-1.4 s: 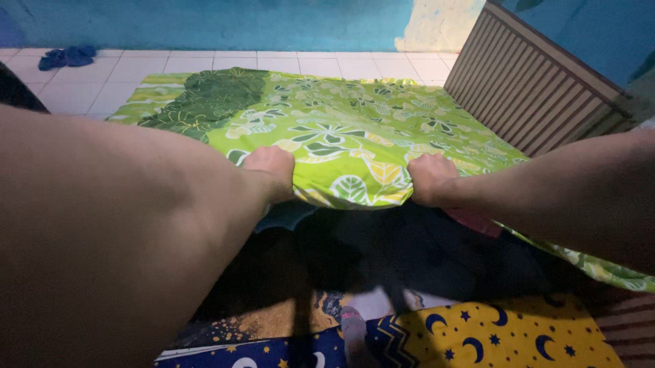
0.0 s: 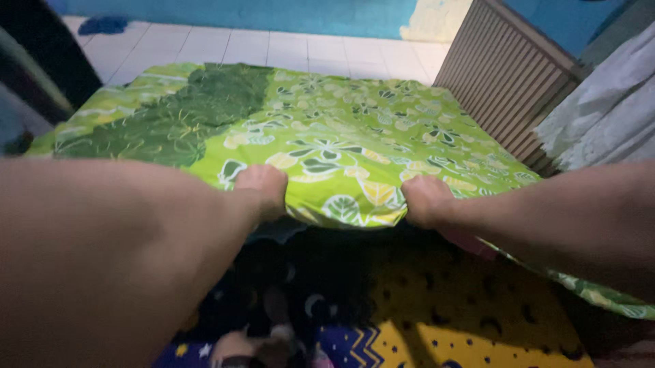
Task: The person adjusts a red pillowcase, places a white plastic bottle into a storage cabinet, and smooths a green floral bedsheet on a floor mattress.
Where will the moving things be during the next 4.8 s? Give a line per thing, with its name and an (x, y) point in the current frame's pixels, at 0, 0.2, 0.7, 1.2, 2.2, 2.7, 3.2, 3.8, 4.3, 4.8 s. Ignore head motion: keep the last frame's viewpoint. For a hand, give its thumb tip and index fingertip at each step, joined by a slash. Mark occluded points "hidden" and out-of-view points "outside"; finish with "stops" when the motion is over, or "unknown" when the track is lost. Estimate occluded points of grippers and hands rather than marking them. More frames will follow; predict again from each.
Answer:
green floral bedsheet: (307, 128) (304, 129) (305, 131) (306, 130) (301, 135) (307, 131) (310, 134) (307, 136) (309, 135) (313, 140)
left hand: (278, 206)/(273, 194) (276, 201)/(273, 194) (273, 200)/(273, 194) (271, 202)/(273, 197) (269, 200)/(270, 195) (269, 204)/(272, 197) (270, 202)/(273, 198) (267, 216)/(267, 210) (266, 203)/(263, 196) (264, 210)/(261, 203)
right hand: (409, 211)/(413, 203) (412, 212)/(414, 205) (411, 210)/(413, 203) (418, 211)/(416, 205) (414, 214)/(411, 209) (414, 215)/(414, 212) (407, 216)/(407, 217) (412, 234)/(411, 229) (414, 226)/(413, 219) (406, 226)/(404, 220)

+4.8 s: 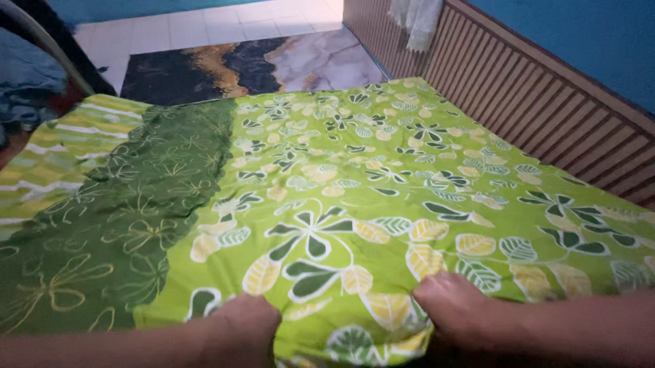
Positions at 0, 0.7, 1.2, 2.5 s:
green floral bedsheet: (297, 194) (300, 206) (302, 171) (302, 171)
left hand: (258, 355)/(252, 339) (292, 324)/(287, 328) (296, 103)/(292, 113) (296, 27)/(286, 39)
right hand: (428, 321)/(424, 312) (460, 310)/(451, 304) (419, 88)/(404, 89) (406, 1)/(406, 12)

